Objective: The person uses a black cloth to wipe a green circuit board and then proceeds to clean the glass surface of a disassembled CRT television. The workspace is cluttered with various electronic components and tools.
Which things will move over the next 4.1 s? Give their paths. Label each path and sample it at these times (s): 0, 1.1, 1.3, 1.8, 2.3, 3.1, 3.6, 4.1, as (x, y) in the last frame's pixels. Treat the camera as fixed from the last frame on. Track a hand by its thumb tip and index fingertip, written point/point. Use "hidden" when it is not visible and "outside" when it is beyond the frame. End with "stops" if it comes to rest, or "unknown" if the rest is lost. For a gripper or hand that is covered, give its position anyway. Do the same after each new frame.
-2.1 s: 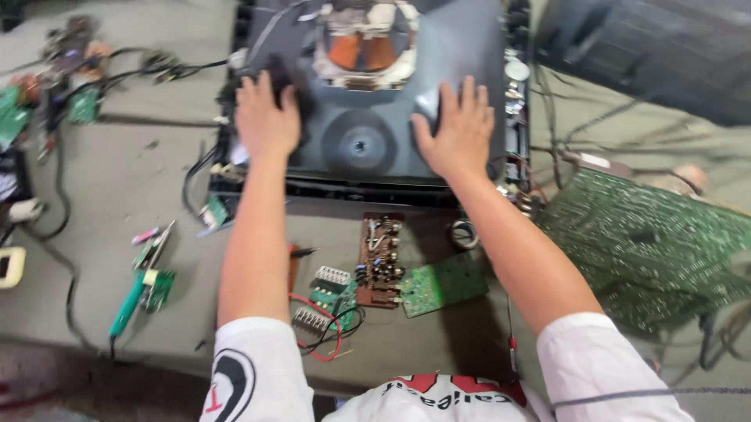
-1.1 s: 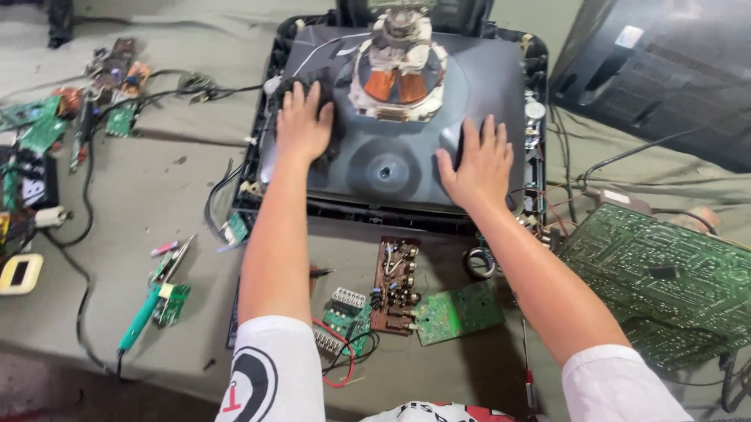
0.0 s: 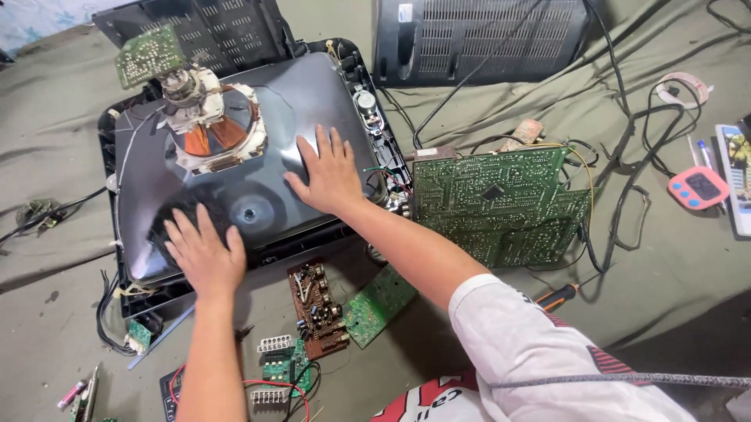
black cloth: (191, 225) (159, 216) (169, 227) (161, 198) (149, 200) (161, 194) (147, 188) (184, 215)
left hand: (233, 232)/(199, 207) (192, 216)/(156, 205) (218, 230)/(177, 216) (190, 189)/(159, 177) (169, 182)/(135, 174) (188, 181)/(160, 170) (172, 178)/(144, 173) (235, 213)/(197, 196)
right hand: (286, 175)/(300, 137) (285, 174)/(299, 138) (288, 177)/(301, 141) (301, 168)/(308, 135) (301, 164)/(303, 135) (296, 171)/(304, 136) (293, 176)/(305, 142) (302, 233)/(299, 208)

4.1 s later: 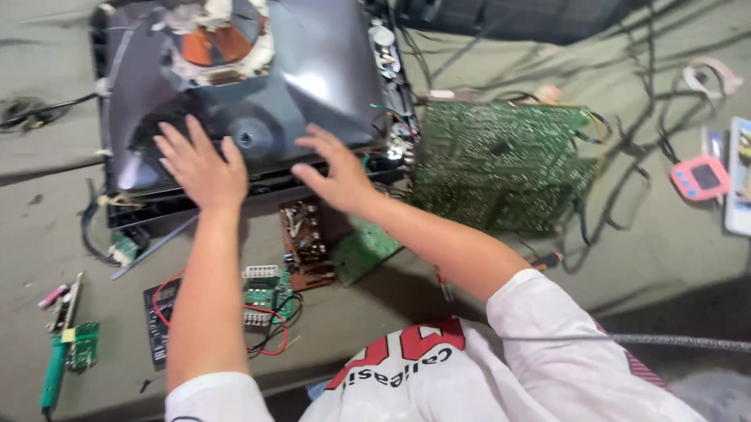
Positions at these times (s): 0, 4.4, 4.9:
black cloth: (174, 136) (154, 144) (148, 112)
left hand: (227, 142)/(188, 117) (200, 144)/(159, 126) (185, 115)/(153, 90)
right hand: (296, 171)/(296, 143) (457, 277)/(454, 261) unknown

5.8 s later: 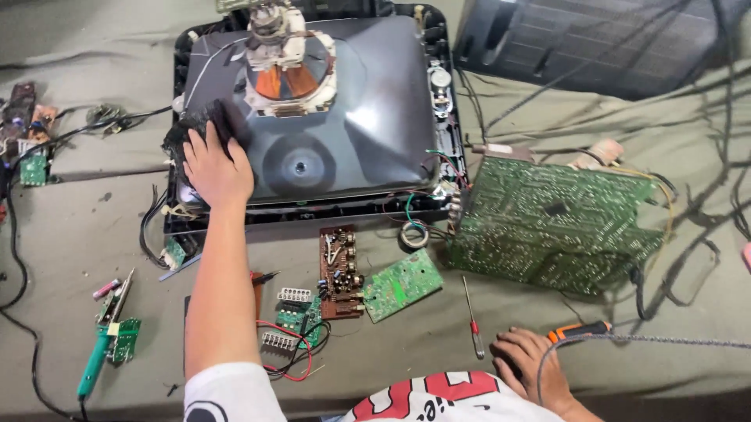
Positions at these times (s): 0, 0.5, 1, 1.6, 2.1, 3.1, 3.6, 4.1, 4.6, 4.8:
black cloth: (205, 135) (337, 151) (367, 103) (341, 145) (215, 141) (227, 150) (234, 148) (338, 161) (375, 120) (376, 115)
left hand: (230, 142)/(209, 124) (363, 179)/(357, 146) (393, 127)/(386, 93) (374, 165)/(356, 130) (252, 146)/(219, 128) (270, 161)/(237, 140) (273, 157)/(246, 131) (364, 188)/(364, 162) (403, 132)/(405, 108) (404, 129)/(404, 104)

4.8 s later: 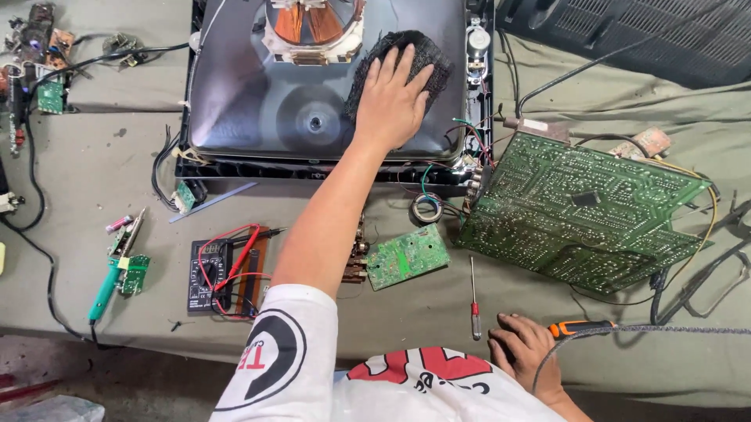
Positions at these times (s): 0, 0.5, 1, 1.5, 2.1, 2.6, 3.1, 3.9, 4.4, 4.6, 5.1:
black cloth: (399, 74) (403, 95) (408, 62) (415, 23) (415, 6) (416, 55) (402, 101) (407, 43) (414, 21) (415, 37) (389, 97)
left hand: (427, 93)/(432, 65) (429, 116)/(432, 86) (438, 85)/(440, 52) (444, 40)/(439, 9) (443, 22)/outside (450, 72)/(443, 38) (429, 130)/(431, 92) (440, 62)/(432, 28) (448, 36)/(439, 3) (447, 50)/(437, 17) (423, 116)/(408, 79)

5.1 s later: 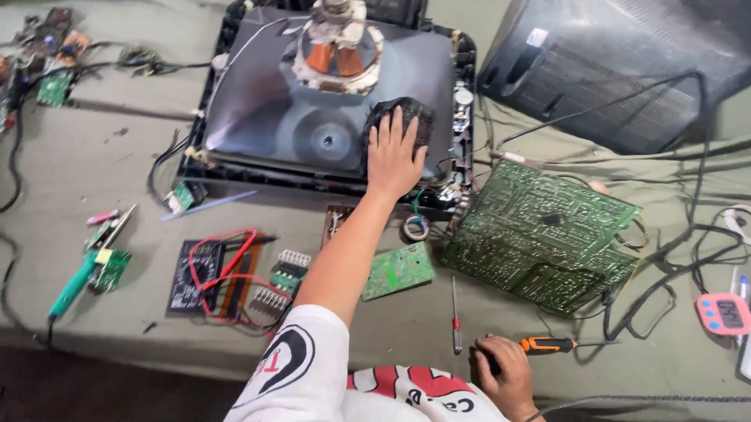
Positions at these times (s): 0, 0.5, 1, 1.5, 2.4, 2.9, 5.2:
black cloth: (398, 129) (328, 135) (378, 153) (393, 158) (409, 86) stops
left hand: (425, 148)/(415, 117) (359, 151)/(340, 119) (396, 184)/(399, 147) (404, 131)/(398, 123) (278, 124)/(252, 103) stops
right hand: (478, 354)/(479, 343) (469, 339)/(468, 333) (448, 331)/(445, 323) (388, 205)/(384, 185) (388, 88)/(398, 84) (382, 84)/(407, 71) (397, 71)/(411, 58)

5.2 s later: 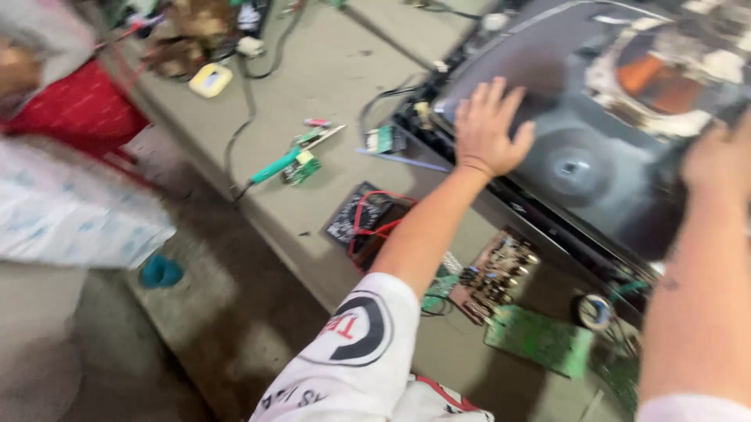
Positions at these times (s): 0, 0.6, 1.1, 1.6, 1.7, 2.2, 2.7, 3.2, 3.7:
black cloth: (718, 152) (674, 176) (710, 162) (687, 180) (694, 179) (734, 167) (692, 201) (733, 154) (692, 211)
right hand: (717, 121)/outside (678, 166)/(713, 140) (742, 153)/outside (684, 174)/(696, 160) (650, 179)/(695, 157) (696, 145)/outside (634, 191)/(708, 176) (693, 144)/outside (631, 201)/(725, 185)

